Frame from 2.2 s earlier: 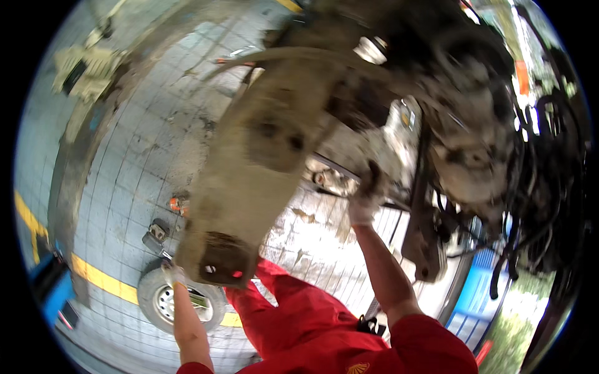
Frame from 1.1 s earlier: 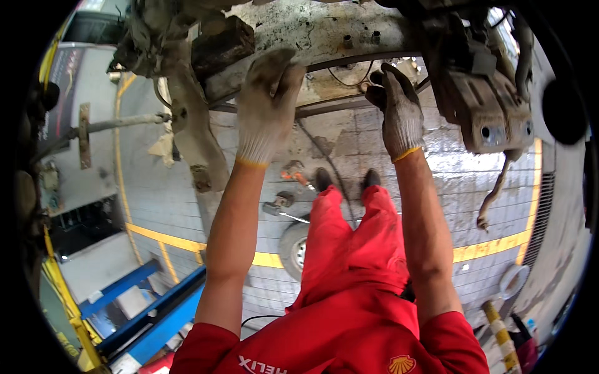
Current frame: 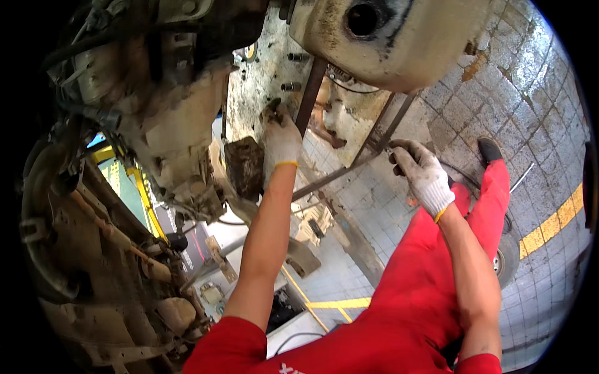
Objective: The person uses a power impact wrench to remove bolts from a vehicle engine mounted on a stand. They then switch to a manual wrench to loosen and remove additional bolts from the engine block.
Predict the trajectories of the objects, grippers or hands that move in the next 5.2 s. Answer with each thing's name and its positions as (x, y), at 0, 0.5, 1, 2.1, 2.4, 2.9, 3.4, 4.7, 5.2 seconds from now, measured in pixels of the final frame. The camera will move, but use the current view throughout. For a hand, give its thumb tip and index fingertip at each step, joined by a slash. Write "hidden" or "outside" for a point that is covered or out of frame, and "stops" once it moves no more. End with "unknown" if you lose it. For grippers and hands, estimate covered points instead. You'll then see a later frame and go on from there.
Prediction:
left hand: (281, 104)/(269, 108) (288, 108)/(279, 105) (320, 186)/(314, 174) (412, 295)/(415, 292) (387, 277)/(393, 276) (321, 273)/(324, 272) (284, 229)/(288, 228) (228, 129)/(233, 129) (200, 87)/(200, 85)
right hand: (399, 150)/(391, 145) (257, 101)/(259, 69) (213, 71)/(227, 45) (229, 27)/outside (268, 13)/outside (174, 233)/(161, 228) (171, 204)/(162, 198) (170, 234)/(174, 252) unknown

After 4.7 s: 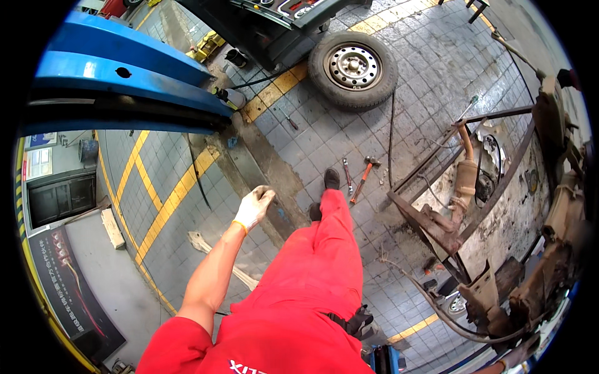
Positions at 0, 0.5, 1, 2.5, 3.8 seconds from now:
black tool drawer with socket set: (295, 7) (295, 7) outside outside outside
left hand: (272, 195)/(271, 195) (305, 71)/(304, 63) (326, 15)/(329, 5) outside outside

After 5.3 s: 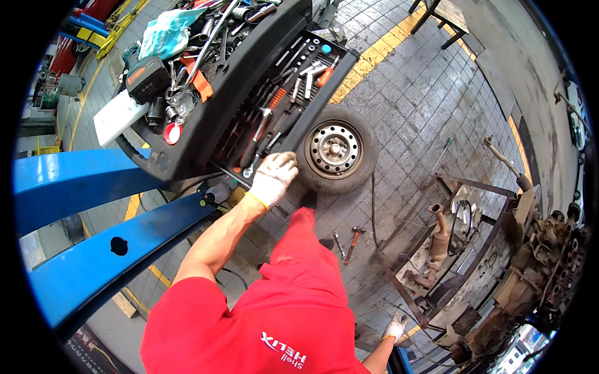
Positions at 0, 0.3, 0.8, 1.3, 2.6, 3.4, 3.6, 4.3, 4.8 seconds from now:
black tool drawer with ratchets and assorted tools: (285, 105) (268, 100) (255, 93) (255, 93) hidden hidden hidden hidden hidden
black tool drawer with wrench set: hidden hidden (271, 98) (276, 110) (315, 125) stops
small silver combination wrench: hidden hidden hidden hidden (291, 122) (394, 212) (423, 221) (510, 245) (519, 258)
left hand: (292, 176)/(294, 171) (273, 159)/(274, 151) (235, 128)/(238, 126) (281, 152)/(284, 153) (312, 127)/(308, 129) (382, 216)/(392, 210) (416, 226)/(427, 218) (505, 248)/(513, 246) (513, 258)/(521, 259)
right hand: (398, 313)/(405, 315) (391, 313)/(398, 314) (398, 312)/(404, 313) (401, 300)/(408, 299) (416, 289)/(423, 290) (485, 302)/(494, 305) (523, 293)/(530, 301) (539, 288)/(542, 301) (538, 289)/(539, 299)

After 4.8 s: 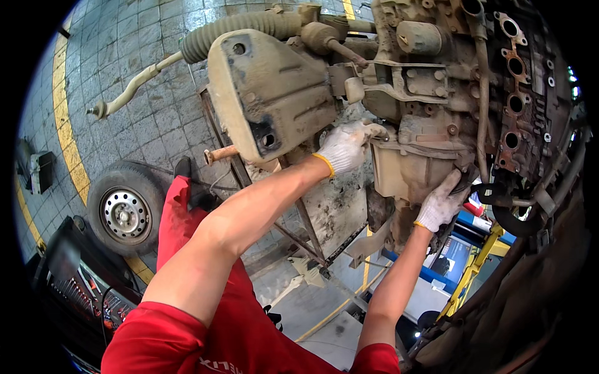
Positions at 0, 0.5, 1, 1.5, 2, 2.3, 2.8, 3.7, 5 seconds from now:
small silver combination wrench: (375, 137) (373, 136) (369, 136) (363, 139) (376, 122) (380, 127) (382, 126) (380, 126) (364, 120)
left hand: (362, 144)/(383, 134) (360, 145)/(377, 136) (369, 141)/(370, 130) (364, 151)/(353, 149) (380, 131)/(370, 122) (380, 135)/(372, 125) (383, 132)/(368, 125) (384, 133)/(363, 131) (385, 134)/(369, 124)
right hand: (456, 170)/(469, 171) (454, 169)/(467, 173) (452, 165)/(467, 172) (445, 162)/(466, 174) (453, 166)/(470, 168) (448, 167)/(466, 171) (444, 165)/(466, 171) stops

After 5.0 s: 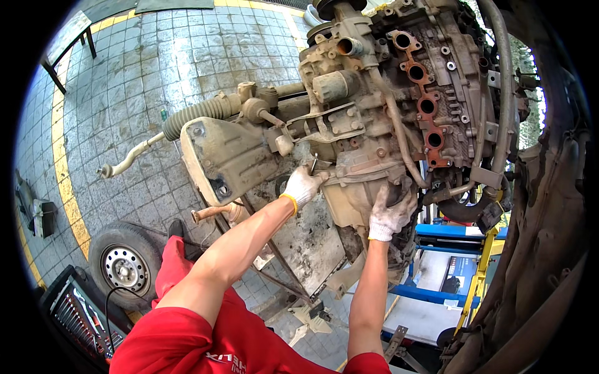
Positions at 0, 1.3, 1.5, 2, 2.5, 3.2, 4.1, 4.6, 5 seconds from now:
left hand: (330, 174)/(319, 169) (331, 176)/(320, 170) (332, 176)/(316, 169) (334, 170)/(313, 168) (327, 176)/(316, 173) (328, 175)/(311, 178) (306, 179)/(317, 164) (302, 181)/(321, 165) (312, 175)/(314, 167)

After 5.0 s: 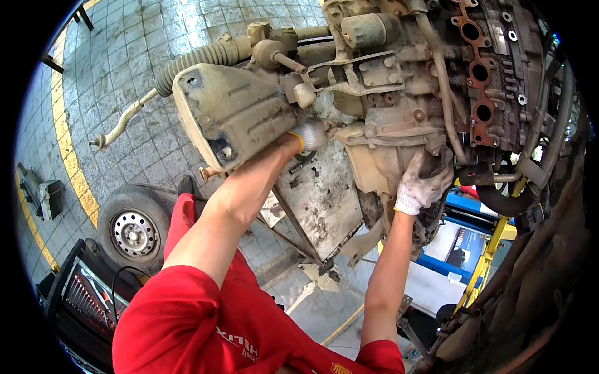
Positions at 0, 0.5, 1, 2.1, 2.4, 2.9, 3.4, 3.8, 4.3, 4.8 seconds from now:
small silver combination wrench: (330, 129) (338, 130) (344, 118) (340, 113) (340, 118) (346, 118) (343, 120) (343, 123) (340, 115) (340, 114)
left hand: (334, 131)/(337, 121) (331, 134)/(325, 135) (339, 127)/(329, 127) (352, 124)/(335, 129) (355, 123)/(346, 117) (361, 131)/(349, 129) (356, 127)/(347, 124) (358, 134)/(351, 128) (356, 119)/(347, 112) (356, 121)/(348, 117)
right hand: (417, 152)/(449, 158) (419, 154)/(448, 163) (417, 150)/(450, 158) (416, 151)/(453, 162) (418, 151)/(451, 157) (429, 155)/(452, 160) unknown

